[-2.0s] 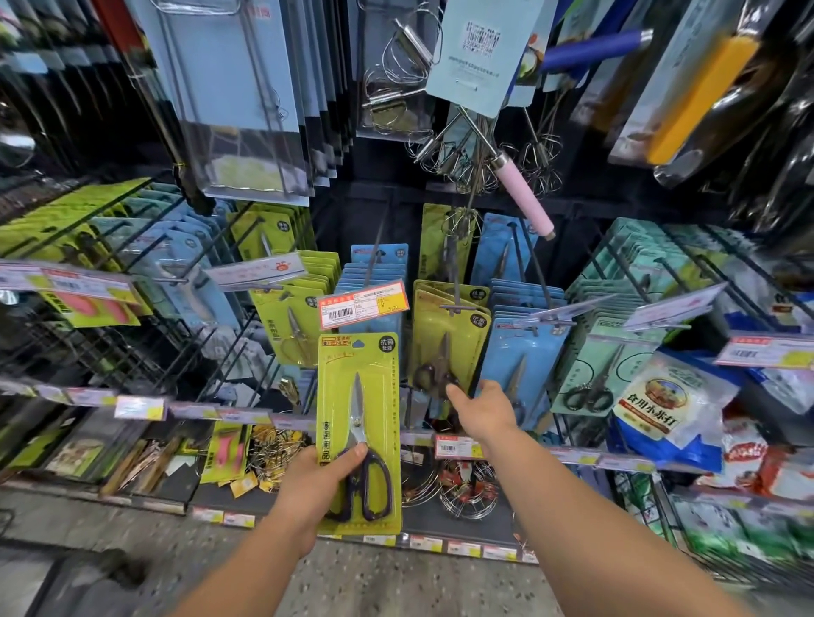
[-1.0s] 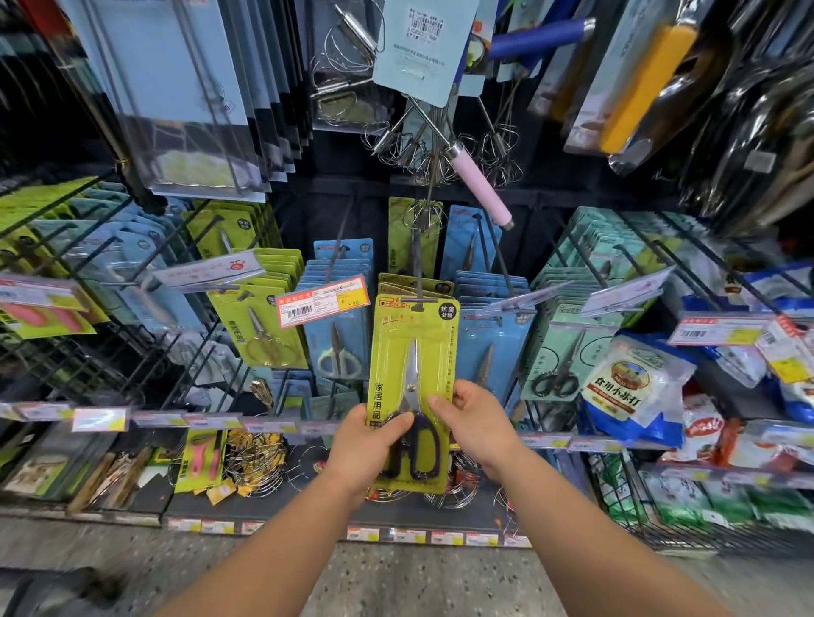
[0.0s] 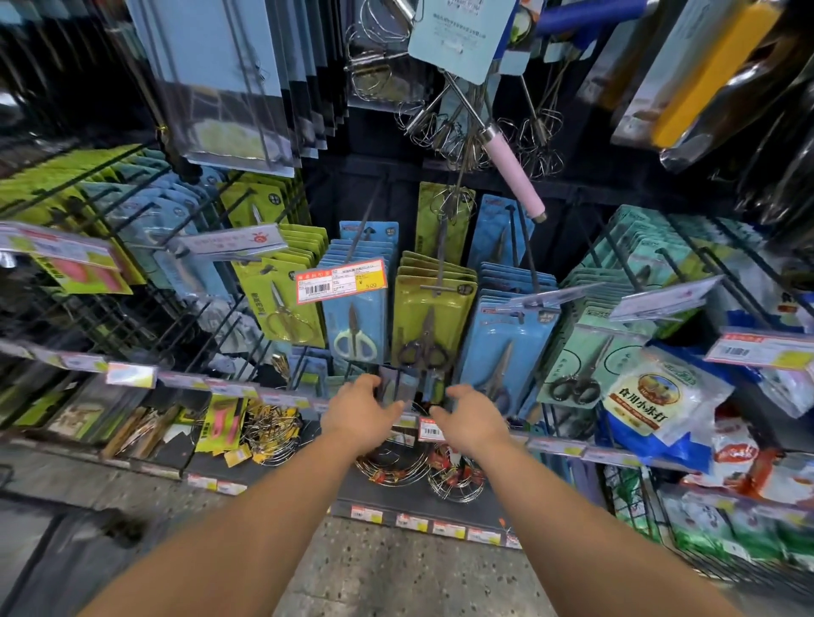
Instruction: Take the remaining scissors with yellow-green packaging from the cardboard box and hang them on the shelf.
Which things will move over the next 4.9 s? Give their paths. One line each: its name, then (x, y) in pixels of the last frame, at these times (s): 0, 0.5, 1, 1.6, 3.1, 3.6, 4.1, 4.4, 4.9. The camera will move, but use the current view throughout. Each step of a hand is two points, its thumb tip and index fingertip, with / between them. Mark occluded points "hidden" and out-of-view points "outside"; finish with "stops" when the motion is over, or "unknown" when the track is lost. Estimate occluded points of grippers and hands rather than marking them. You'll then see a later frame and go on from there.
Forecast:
left hand: (404, 400)/(376, 378) (296, 455)/(269, 439) outside outside outside outside outside outside outside
right hand: (433, 404)/(448, 388) (295, 448)/(292, 426) outside outside outside outside outside outside outside

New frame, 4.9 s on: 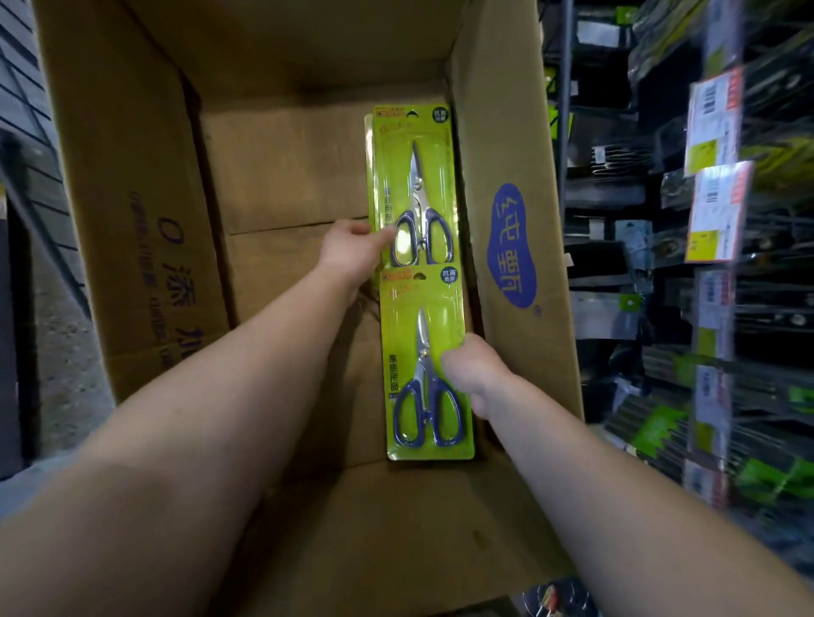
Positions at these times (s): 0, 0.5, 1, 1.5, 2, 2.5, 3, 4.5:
scissors in yellow-green pack: (426, 363) (427, 363) (410, 356) (476, 354) (538, 429) outside outside outside
scissors in yellow-green pack: (415, 197) (376, 224) (337, 308) (364, 409) (380, 461) outside outside outside
left hand: (395, 222)/(370, 229) (369, 270)/(357, 258) (348, 338)/(327, 321) (394, 420)/(337, 383) (402, 478)/(351, 421) outside/(380, 603) outside outside
right hand: (455, 364)/(444, 355) (456, 371)/(441, 361) (417, 346)/(442, 324) (483, 357)/(545, 288) (543, 474)/(583, 372) outside outside outside

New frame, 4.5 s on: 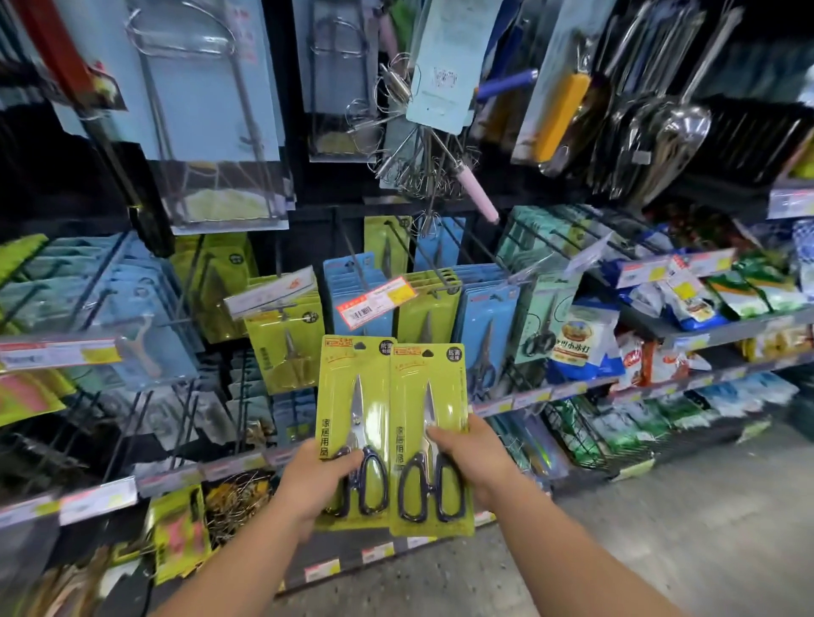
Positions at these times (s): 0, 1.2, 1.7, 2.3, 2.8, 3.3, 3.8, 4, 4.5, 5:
scissors in yellow-green pack: (430, 438) (454, 364) (439, 342) (435, 292) hidden hidden hidden hidden hidden hidden
scissors in yellow-green pack: (355, 430) (373, 415) (387, 423) (446, 375) (443, 359) (434, 345) (432, 333) (432, 333) (432, 333) hidden
left hand: (368, 446)/(339, 436) (381, 415)/(332, 433) (391, 420)/(347, 436) (440, 390)/(434, 393) (437, 374)/(431, 377) (429, 365)/(421, 369) (432, 381)/(392, 383) (422, 396)/(389, 389) (279, 515)/(243, 501) outside
right hand: (422, 424)/(445, 411) (444, 355)/(459, 347) (451, 354)/(460, 350) (457, 370)/(455, 375) (455, 354)/(452, 358) (447, 342)/(451, 353) (454, 361)/(465, 356) (440, 395)/(439, 380) (276, 519)/(260, 501) outside

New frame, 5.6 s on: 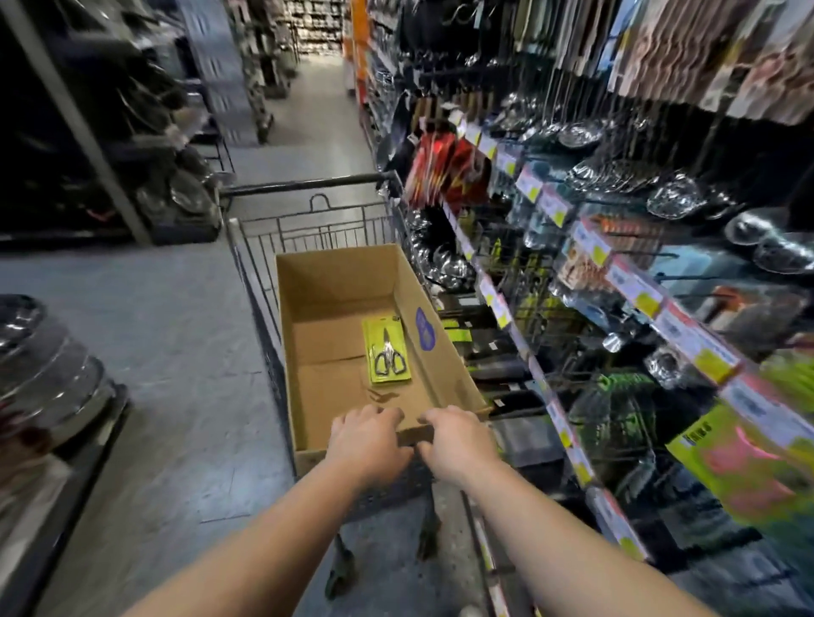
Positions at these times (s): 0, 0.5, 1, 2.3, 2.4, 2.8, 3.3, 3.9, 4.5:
scissors in yellow-green pack: (387, 350) (387, 350) (387, 350) (369, 357) (372, 364) (386, 380) (398, 396) (389, 385) (410, 348)
scissors in yellow-green pack: hidden hidden hidden (373, 298) (373, 298) (373, 298) (379, 304) (349, 317) (355, 316)
left hand: (414, 442)/(403, 410) (438, 358)/(421, 340) (408, 341)/(391, 331) (365, 369)/(364, 368) (365, 375)/(366, 373) (366, 366)/(361, 369) (383, 352)/(380, 354) (340, 359)/(338, 358) (359, 340)/(340, 348)
right hand: (417, 438)/(417, 417) (447, 351)/(443, 334) (422, 340)/(420, 328) (384, 357)/(398, 352) (382, 359)/(398, 357) (395, 374)/(391, 373) (413, 393)/(408, 391) (398, 377)/(395, 381) (401, 337)/(419, 338)

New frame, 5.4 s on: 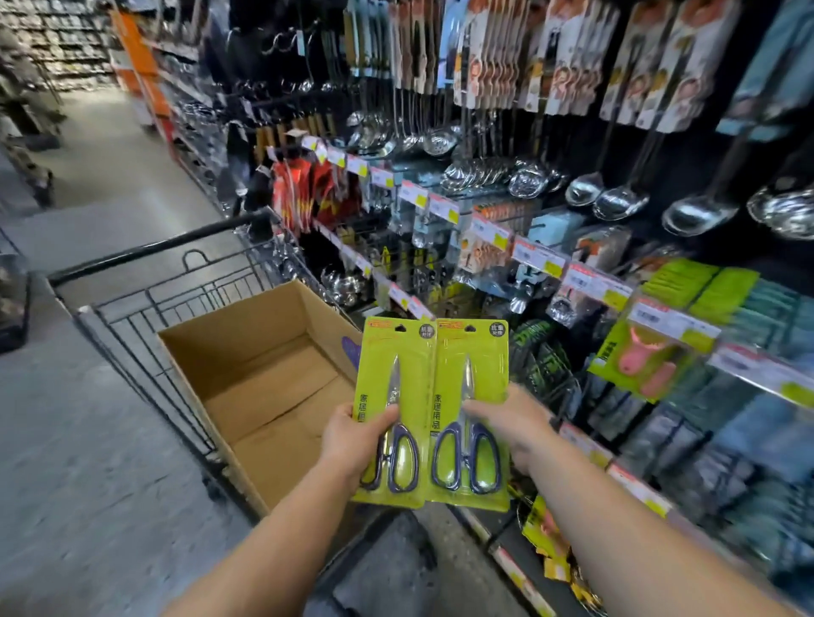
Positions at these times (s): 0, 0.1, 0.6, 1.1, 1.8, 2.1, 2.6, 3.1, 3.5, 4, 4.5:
scissors in yellow-green pack: (468, 412) (464, 443) (580, 586) outside hidden hidden outside outside outside outside outside
scissors in yellow-green pack: (393, 411) (387, 436) (478, 532) outside hidden outside outside outside outside outside outside
left hand: (399, 412)/(378, 411) (396, 433)/(376, 430) (491, 516)/(470, 507) outside outside outside outside outside outside outside outside
right hand: (464, 401)/(484, 385) (460, 433)/(479, 428) (568, 560)/(586, 550) outside unknown

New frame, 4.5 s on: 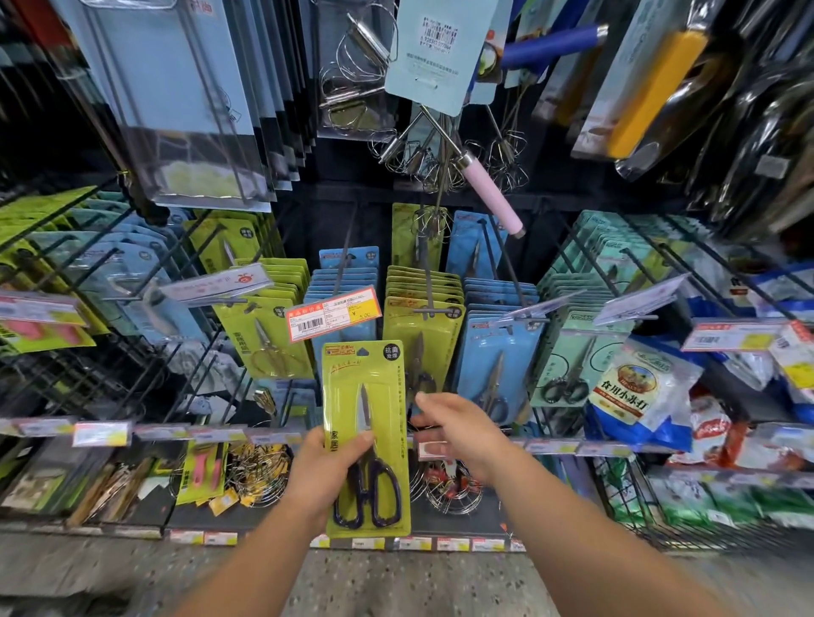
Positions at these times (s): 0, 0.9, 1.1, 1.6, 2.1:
scissors in yellow-green pack: (366, 438) (422, 400) (420, 387) (423, 355) (424, 352)
left hand: (373, 437)/(358, 433) (431, 394)/(399, 390) (427, 388)/(406, 391) (419, 374)/(378, 372) (416, 393)/(400, 363)
right hand: (413, 398)/(412, 403) (443, 385)/(448, 395) (444, 377)/(447, 388) (449, 372)/(457, 384) (440, 385)/(440, 360)

